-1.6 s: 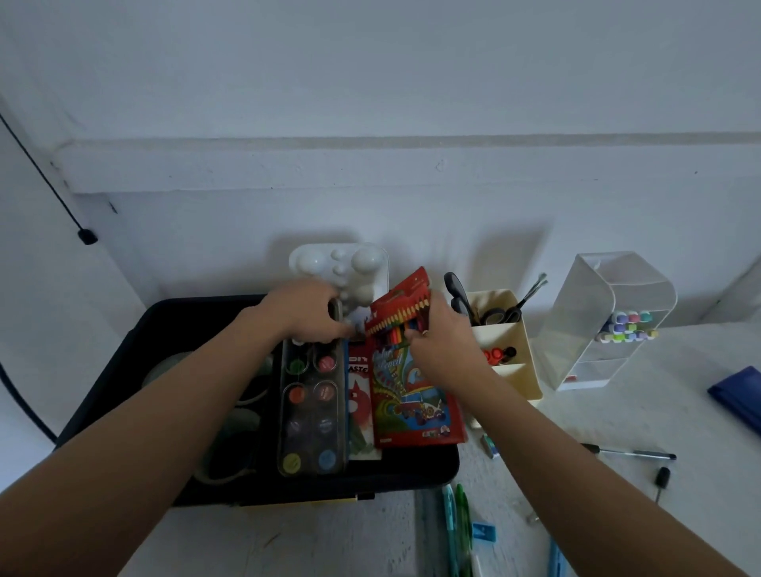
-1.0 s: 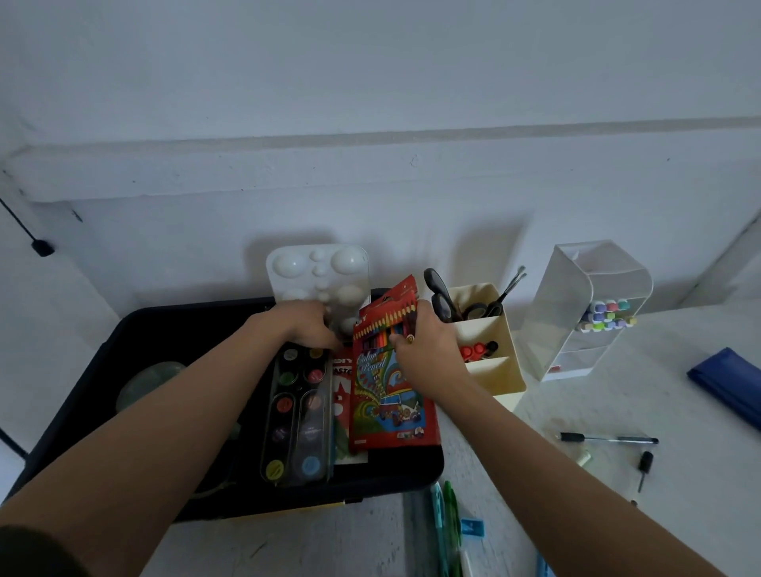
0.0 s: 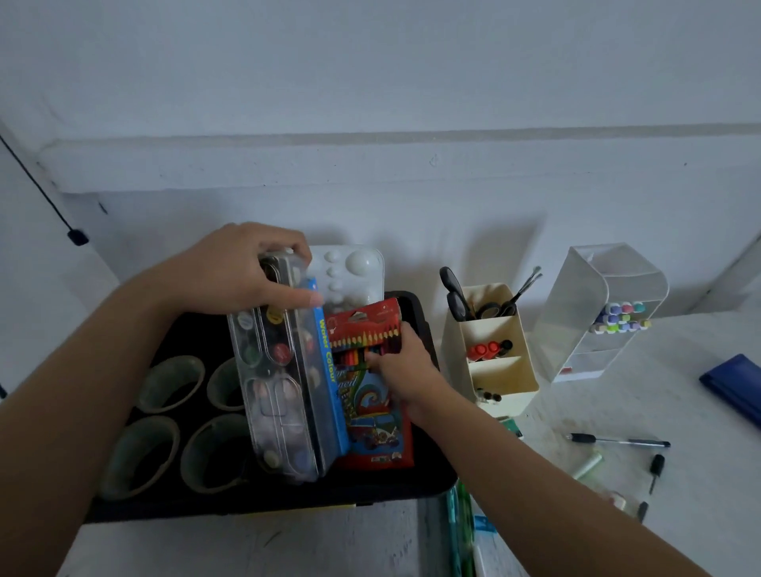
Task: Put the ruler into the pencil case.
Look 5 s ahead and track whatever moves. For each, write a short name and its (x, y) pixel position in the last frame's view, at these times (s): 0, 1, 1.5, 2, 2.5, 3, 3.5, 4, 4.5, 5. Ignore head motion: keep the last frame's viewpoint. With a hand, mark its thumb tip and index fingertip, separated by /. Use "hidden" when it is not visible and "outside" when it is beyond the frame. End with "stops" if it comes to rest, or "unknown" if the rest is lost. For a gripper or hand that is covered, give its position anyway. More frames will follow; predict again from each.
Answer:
red colored pencil box: (370, 390) (367, 372) (370, 381) (367, 404) (369, 391) (375, 394) (369, 389) (369, 392) (366, 382) (366, 382)
watercolor paint set: (285, 375) (311, 408) (314, 401) (316, 387) (321, 388) (328, 389) (323, 386) (321, 386) (313, 377) (313, 377)
left hand: (326, 297)/(311, 269) (365, 351)/(324, 336) (324, 388)/(315, 346) (311, 384)/(304, 351) (316, 380)/(306, 344) (323, 377)/(312, 342) (312, 378)/(308, 342) (304, 370)/(309, 340) (378, 546)/(382, 538) outside/(419, 544)
right hand: (368, 355)/(374, 335) (313, 414)/(330, 360) (334, 413)/(346, 397) (370, 426)/(382, 432) (377, 375)/(373, 372) (363, 364)/(356, 360) (361, 381)/(338, 366) (351, 349)/(344, 344) (427, 532)/(406, 495) outside/(448, 572)

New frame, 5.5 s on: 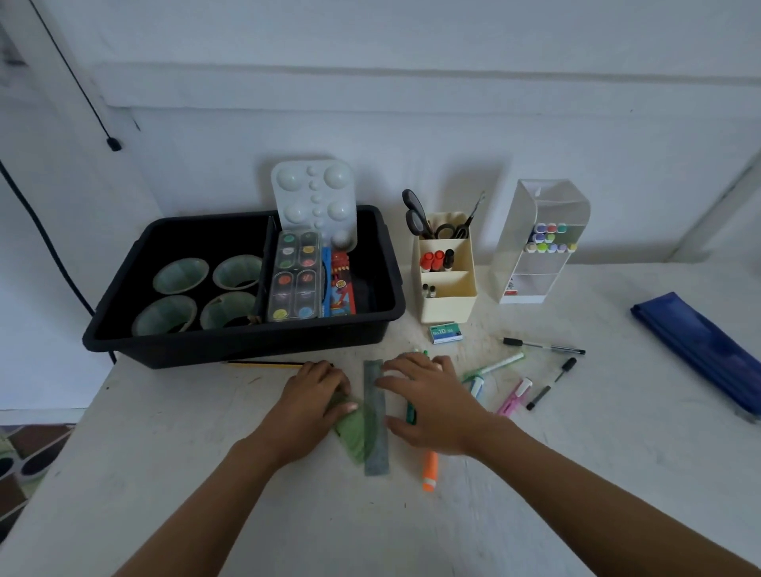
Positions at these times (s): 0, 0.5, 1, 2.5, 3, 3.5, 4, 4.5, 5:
green protractor: (351, 431) (357, 388) (407, 354) (579, 341) (568, 366) (556, 345) (550, 351) hidden hidden
translucent ruler: (375, 418) (381, 415) (441, 367) (700, 402) (704, 382) (662, 279) (674, 288) (598, 286) hidden
blue mesh pencil case: (702, 350) (702, 350) (702, 350) (556, 377) (568, 372) (554, 368) (539, 353) (515, 333) (413, 334)
left hand: (356, 403)/(349, 395) (344, 361)/(344, 360) (412, 313)/(415, 318) (631, 329)/(646, 323) (618, 350)/(611, 346) (598, 335)/(583, 334) (583, 302)/(584, 297) (578, 311)/(601, 297) (421, 338)/(446, 316)
right hand: (381, 418)/(373, 379) (372, 404)/(360, 345) (462, 341)/(459, 316) (642, 337)/(625, 331) (643, 331)/(630, 341) (684, 278)/(673, 252) (728, 253)/(708, 243) (636, 287)/(614, 279) (564, 282)/(556, 283)

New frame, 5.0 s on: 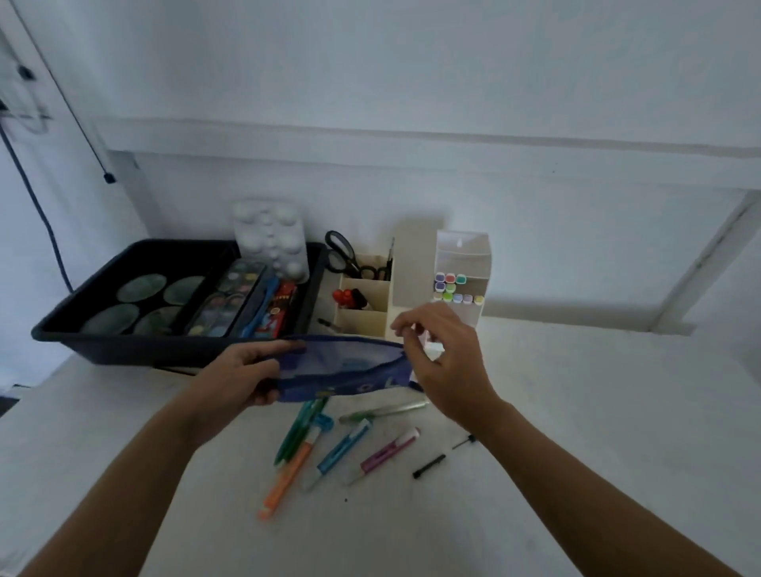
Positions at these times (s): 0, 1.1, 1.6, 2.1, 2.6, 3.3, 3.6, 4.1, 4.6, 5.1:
blue mesh pencil case: (342, 369) (198, 379) (195, 388) (187, 390) (190, 389) (183, 396) (165, 414) (105, 419) (79, 418) (170, 398)
pale green pen: (383, 412) (337, 386) (278, 354) (226, 398) (218, 388) (218, 392) hidden hidden hidden hidden
pair of teal and green pens: (301, 429) (301, 429) (301, 429) (301, 429) (293, 439) (274, 414) (197, 365) (157, 423) (130, 420) (212, 404)
yellow and black pencil: (176, 370) (176, 370) (176, 370) (176, 370) (176, 370) (176, 370) (176, 370) (176, 370) (224, 377) (282, 377)
left hand: (280, 366)/(306, 349) (163, 392)/(184, 366) (173, 413)/(191, 373) (166, 407)/(184, 372) (165, 405)/(185, 371) (162, 418)/(182, 380) (157, 442)/(179, 390) (78, 442)/(102, 400) (35, 435)/(68, 398) (138, 410)/(169, 381)
right hand: (407, 329)/(396, 329) (330, 382)/(324, 381) (306, 327)/(301, 328) (272, 343)/(269, 341) (292, 438)/(269, 425) (272, 414)/(265, 404) (185, 368)/(178, 355) (163, 366)/(162, 362) (224, 389)/(214, 385) (287, 373)/(277, 371)

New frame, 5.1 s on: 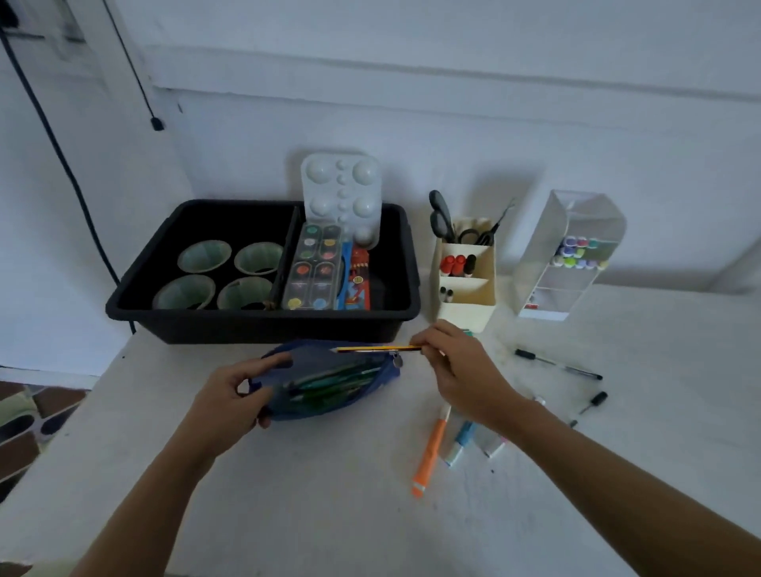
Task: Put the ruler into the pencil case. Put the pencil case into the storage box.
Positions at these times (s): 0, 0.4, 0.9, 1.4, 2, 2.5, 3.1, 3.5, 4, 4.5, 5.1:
blue mesh pencil case: (327, 378) (380, 374) (387, 374) (389, 374) (393, 371) (369, 359) (376, 354) (366, 353) (418, 367) (405, 380) (405, 363)
pair of teal and green pens: (333, 381) (398, 380) (404, 374) (404, 375) (403, 370) hidden hidden hidden hidden hidden hidden
yellow and black pencil: (378, 349) (389, 378) (389, 391) (391, 390) (390, 384) (366, 378) (369, 376) hidden hidden hidden hidden
small blue sharpener: (458, 397) (462, 399) (466, 401) (467, 335) (400, 377) hidden hidden hidden hidden hidden hidden
left hand: (264, 391)/(293, 358) (346, 383)/(360, 344) (345, 379)/(359, 342) (345, 378)/(360, 340) (351, 363)/(362, 340) (475, 377)/(476, 354) (476, 367)/(474, 363) (459, 351)/(465, 353) (378, 351)/(385, 348) (351, 375)/(360, 367) (369, 385)/(371, 360)
right hand: (426, 346)/(412, 345) (429, 369)/(407, 357) (465, 390)/(462, 376) (464, 343)/(462, 322) (445, 378)/(439, 356) (459, 357)/(453, 341) (460, 369)/(457, 359) (461, 370)/(455, 364) (471, 357)/(470, 347) (464, 383)/(462, 376) (471, 334)/(466, 331)

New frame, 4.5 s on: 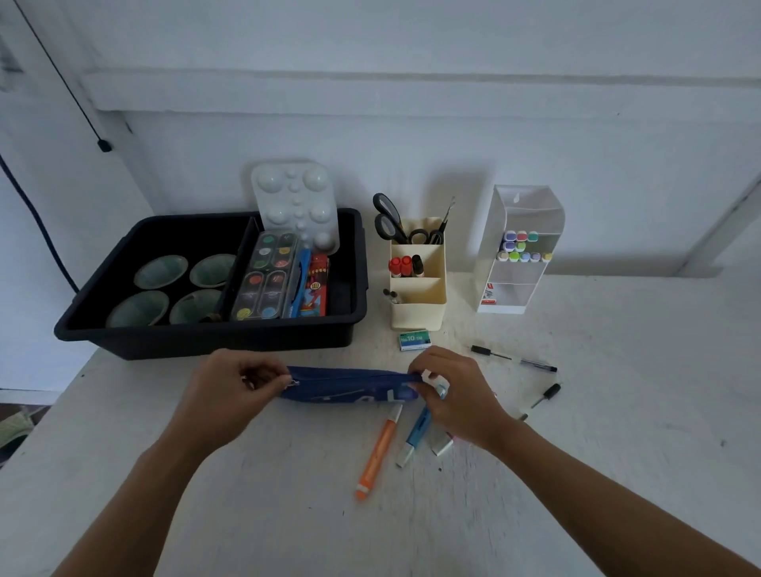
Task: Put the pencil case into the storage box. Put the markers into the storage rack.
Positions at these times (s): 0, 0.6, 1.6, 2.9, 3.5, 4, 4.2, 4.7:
blue mesh pencil case: (348, 385) (347, 369) (329, 234) (356, 272) stops
black-capped ballpoint pen: (514, 359) (514, 359) (514, 359) (514, 359) (494, 351) (561, 325) (579, 323) (479, 303)
black-capped ballpoint pen: (539, 402) (539, 402) (539, 402) (539, 402) (539, 402) (549, 404) (559, 403) (425, 285)
left hand: (288, 384)/(293, 377) (308, 393)/(312, 367) (323, 265)/(328, 275) (407, 305)/(412, 306) (457, 383)/(446, 372) (532, 411)/(522, 397) (529, 405)/(523, 397) (411, 292)/(408, 280)
right hand: (409, 384)/(406, 378) (409, 336)/(401, 334) (322, 229)/(332, 260) (480, 293)/(460, 290) (499, 358)/(492, 344) (556, 331)/(550, 324) (572, 330)/(567, 320) (478, 306)/(472, 294)

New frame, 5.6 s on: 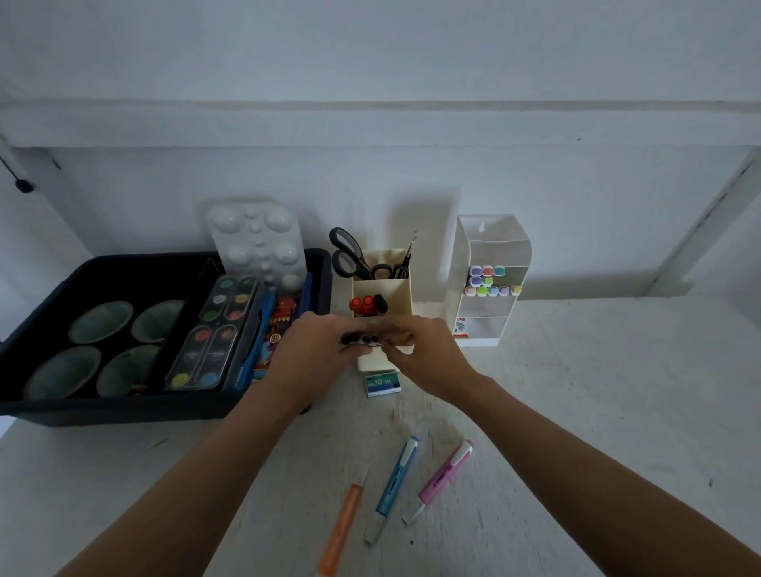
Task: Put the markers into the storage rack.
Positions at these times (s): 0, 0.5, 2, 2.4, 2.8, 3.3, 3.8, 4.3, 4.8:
small green staple box: (383, 383) (383, 383) (486, 336) (475, 328) stops
pink highlighter marker: (440, 479) (440, 479) (440, 479) (440, 479) (440, 479) (438, 478) (472, 417) (540, 308) (526, 287)
blue highlighter marker: (394, 487) (394, 487) (394, 487) (394, 487) (394, 487) (394, 487) (393, 489) (477, 325) (506, 310)
left hand: (369, 340)/(378, 319) (360, 359)/(365, 322) (473, 316)/(462, 288) (460, 307)/(454, 290) (464, 319)/(454, 298) (388, 460)/(380, 450) (423, 447)/(403, 452) (477, 324)/(475, 307) (512, 312)/(513, 279)
right hand: (386, 342)/(374, 324) (400, 377)/(395, 361) (480, 346)/(485, 334) (480, 346)/(474, 332) (471, 357)/(469, 342) (445, 470)/(433, 454) (483, 412)/(474, 405) (561, 305)/(563, 292) (541, 299)/(538, 287)

